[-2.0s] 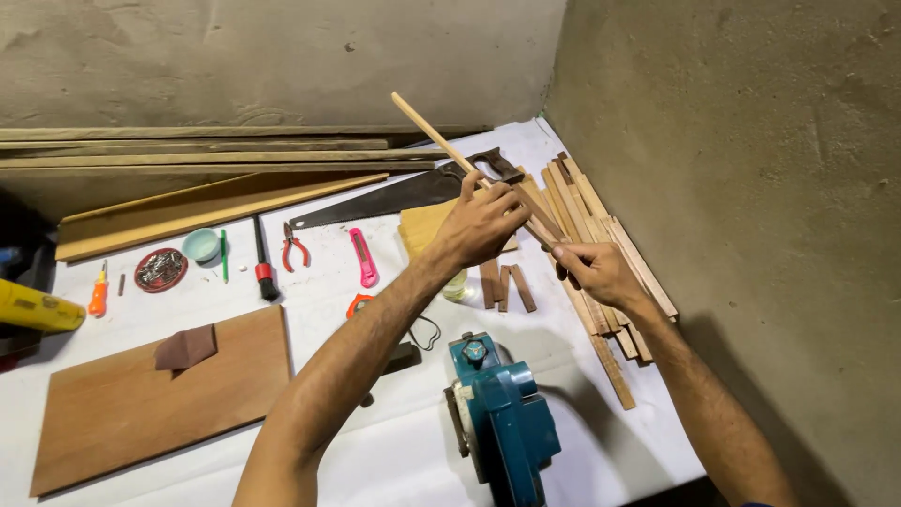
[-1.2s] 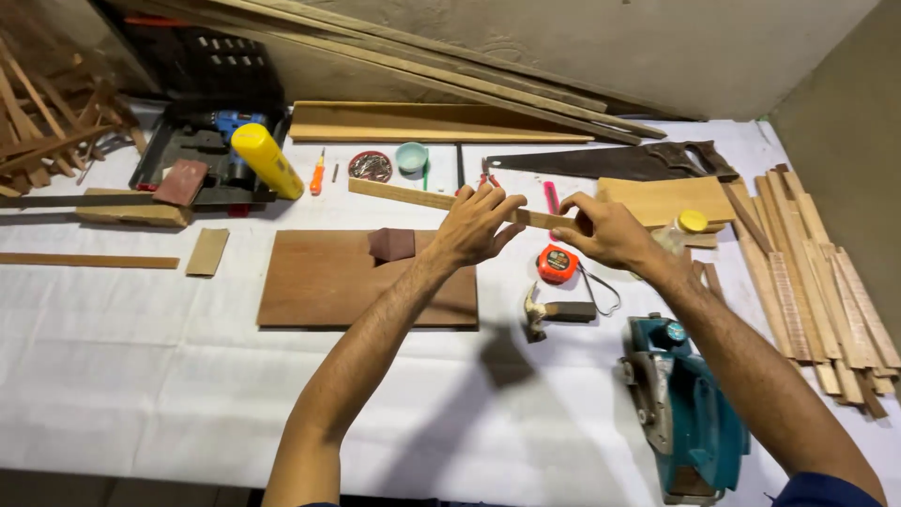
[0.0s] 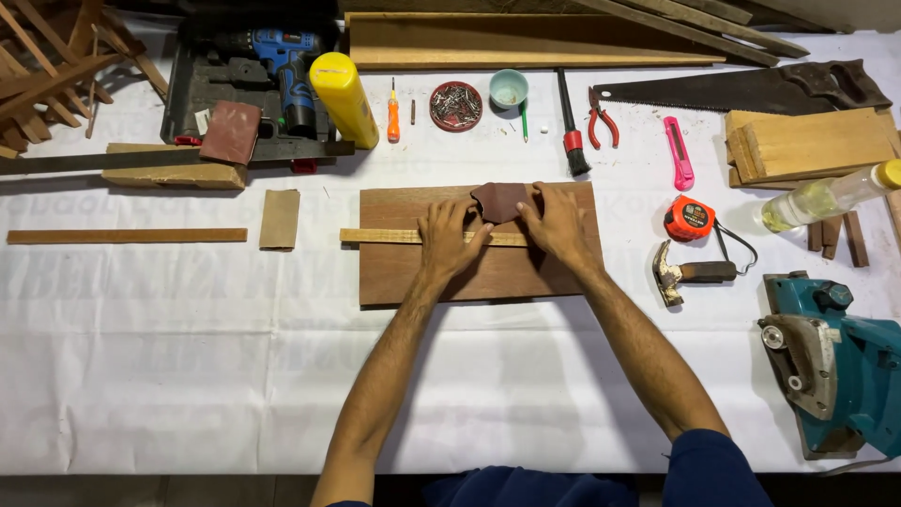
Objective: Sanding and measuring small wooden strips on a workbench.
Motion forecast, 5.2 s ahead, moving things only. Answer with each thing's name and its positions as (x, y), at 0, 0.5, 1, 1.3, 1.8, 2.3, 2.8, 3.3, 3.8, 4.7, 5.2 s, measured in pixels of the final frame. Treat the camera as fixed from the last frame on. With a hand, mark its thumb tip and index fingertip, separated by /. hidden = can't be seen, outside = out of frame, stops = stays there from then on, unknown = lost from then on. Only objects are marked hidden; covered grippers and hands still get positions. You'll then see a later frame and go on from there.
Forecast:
dark maroon folded sandpaper: (501, 201) (518, 203) (561, 211) (570, 214) (598, 232) (572, 245) (600, 245) (578, 245) (567, 245) (568, 242) (533, 242)
left hand: (490, 228)/(472, 206) (502, 209)/(503, 202) (541, 219)/(526, 201) (567, 231)/(558, 219) (552, 255)/(544, 236) (547, 248)/(543, 240) (544, 245)/(539, 238) (543, 245)/(539, 237) (541, 246)/(535, 238) (539, 244)/(532, 236) (457, 235)/(446, 229)
right hand: (519, 208)/(537, 184) (544, 194)/(541, 187) (577, 224)/(568, 218) (583, 231)/(579, 221) (610, 235)/(594, 213) (583, 264)/(569, 244) (619, 261)/(598, 244) (590, 262)/(577, 239) (582, 260)/(566, 243) (580, 253)/(564, 236) (547, 252)/(529, 233)

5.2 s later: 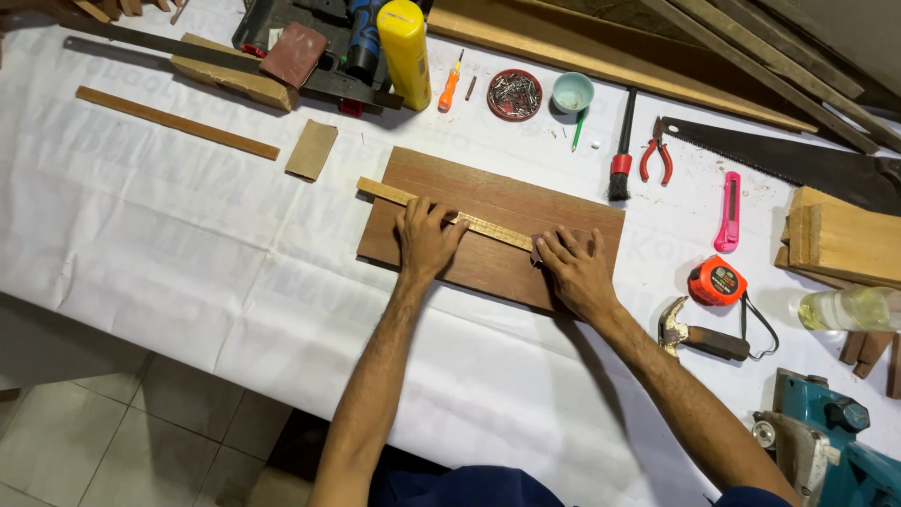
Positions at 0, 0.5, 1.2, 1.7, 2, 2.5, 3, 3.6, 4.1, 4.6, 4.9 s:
light wooden strip: (472, 224) (460, 220) (463, 222) (459, 222) (460, 214) (464, 210) (490, 216) (509, 220) (524, 227) (525, 235) (520, 236)
dark maroon folded sandpaper: (542, 252) (466, 223) (447, 221) (407, 206) (410, 206) (415, 206) (419, 207) (508, 226) (566, 243) (619, 256) (571, 246)
left hand: (466, 219)/(458, 211) (449, 215)/(449, 210) (417, 208)/(399, 195) (389, 197)/(346, 173) (357, 195)/(341, 177) (360, 195)/(347, 176) (389, 197)/(379, 186) (480, 225)/(483, 212) (529, 230)/(526, 221) (531, 245)/(527, 231) (525, 245)/(521, 233)
right hand: (551, 265)/(539, 241) (481, 237)/(465, 215) (457, 232)/(445, 210) (416, 216)/(400, 192) (383, 200)/(368, 181) (373, 206)/(360, 183) (428, 219)/(416, 197) (511, 240)/(504, 218) (573, 257)/(566, 234) (622, 269)/(623, 246) (569, 257)/(573, 235)

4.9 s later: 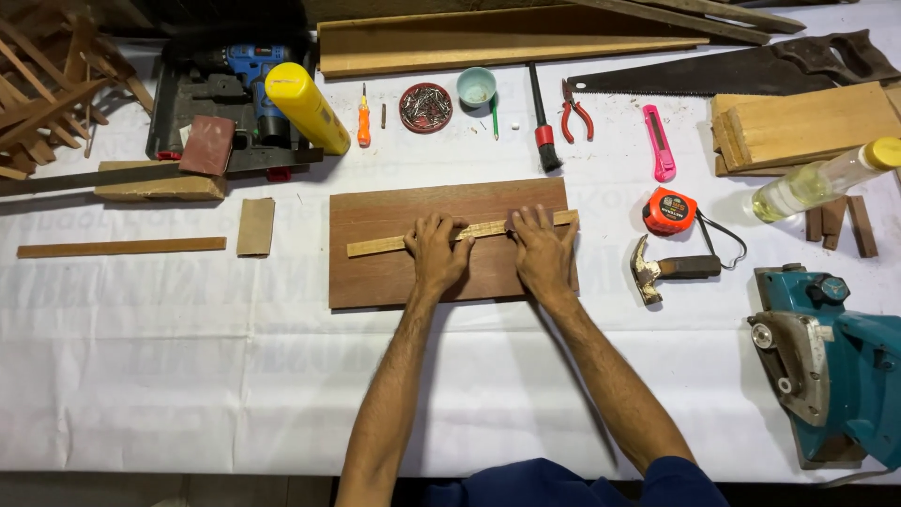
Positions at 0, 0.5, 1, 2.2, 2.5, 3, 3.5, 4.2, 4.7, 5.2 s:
light wooden strip: (465, 232) (460, 241) (449, 248) (458, 244) (458, 241) (461, 240) (444, 243) stops
dark maroon folded sandpaper: (515, 225) (477, 239) (546, 211) (528, 236) (552, 229) (485, 241) (442, 242) (354, 254) (416, 249) (391, 251)
left hand: (473, 239)/(466, 229) (464, 244)/(458, 235) (464, 245)/(456, 238) (463, 252)/(462, 239) (461, 251)/(461, 237) (460, 250)/(463, 235) (358, 256)/(338, 243) (330, 267)/(327, 251) (348, 260)/(332, 242) (349, 259)/(334, 239)
right hand: (517, 236)/(513, 214) (481, 254)/(476, 232) (547, 219)/(545, 201) (532, 247)/(527, 227) (550, 239)/(554, 220) (482, 253)/(486, 232) (433, 254)/(434, 236) (355, 271)/(352, 246) (420, 262)/(414, 239) (395, 267)/(390, 244)

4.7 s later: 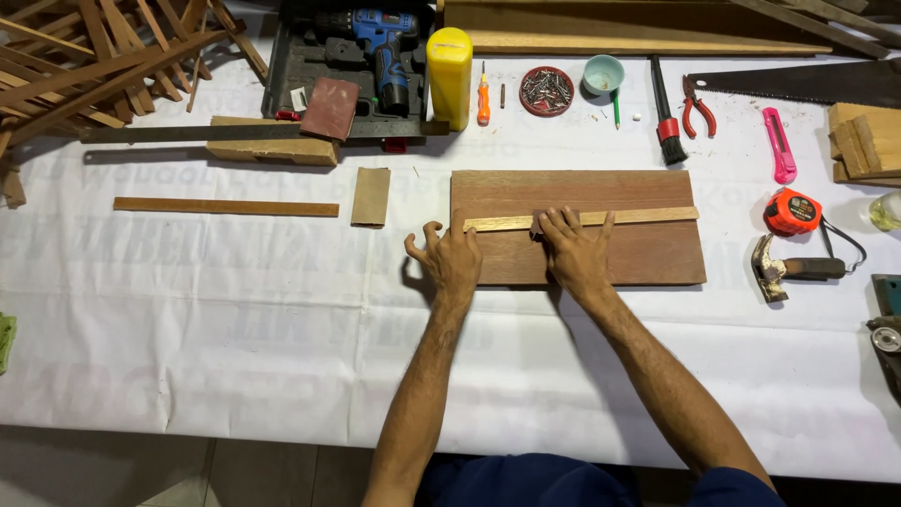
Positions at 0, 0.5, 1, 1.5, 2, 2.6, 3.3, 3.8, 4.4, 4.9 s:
light wooden strip: (579, 218) (577, 218) (573, 218) (572, 210) (565, 213) (575, 221) (591, 220) (609, 215) (600, 226) (572, 197)
dark maroon folded sandpaper: (542, 227) (519, 226) (482, 224) (480, 215) (491, 224) (485, 233) (568, 228) (613, 215) (513, 227) (479, 218)
left hand: (474, 233)/(461, 213) (476, 231)/(464, 210) (474, 232)/(445, 208) (469, 226)/(456, 216) (461, 228)/(454, 230) (468, 237)/(463, 235) (499, 234)/(499, 224) (532, 232)/(527, 216) (502, 222)/(496, 198) (468, 221)/(456, 190)
right hand: (545, 240)/(541, 216) (522, 243)/(518, 219) (488, 228)/(474, 219) (480, 233)/(467, 209) (493, 236)/(474, 220) (486, 237)/(466, 221) (567, 242)/(553, 223) (603, 231)/(596, 210) (517, 247)/(499, 225) (494, 225)/(468, 211)

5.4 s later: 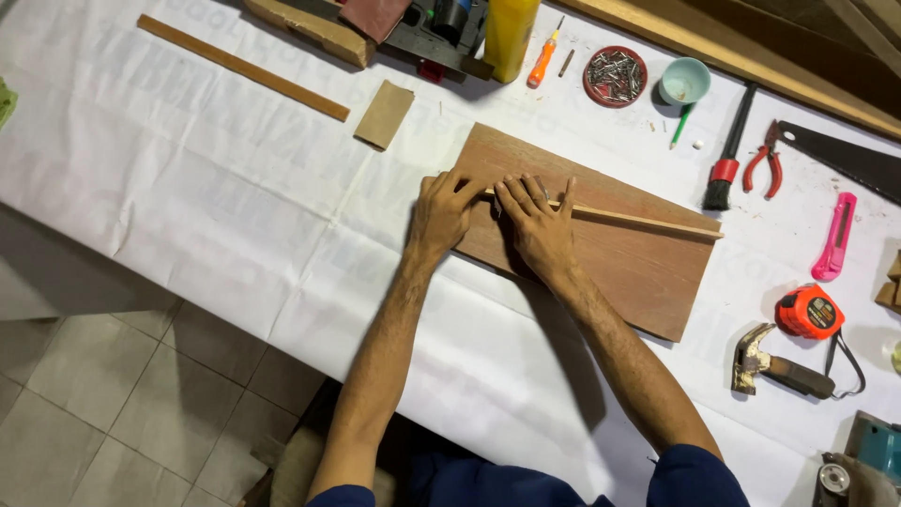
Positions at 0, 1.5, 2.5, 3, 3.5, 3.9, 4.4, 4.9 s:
light wooden strip: (602, 214) (683, 265) (495, 195) (366, 156) (275, 64) (266, 68) (260, 69) (266, 79)
dark maroon folded sandpaper: (507, 199) (743, 286) (654, 220) (670, 229) stops
left hand: (475, 199)/(484, 185) (655, 266)/(675, 254) (505, 202)/(501, 183) (409, 175)/(409, 163) (312, 87)/(313, 70) (299, 87)/(300, 69) (311, 118)/(297, 78) (326, 122)/(314, 78)
right hand: (510, 213)/(499, 185) (738, 301)/(746, 267) (639, 238)/(649, 206) (491, 206)/(484, 187) (385, 122)/(386, 108) (368, 114)/(373, 98) (362, 145)/(376, 113) (374, 145)/(373, 102)

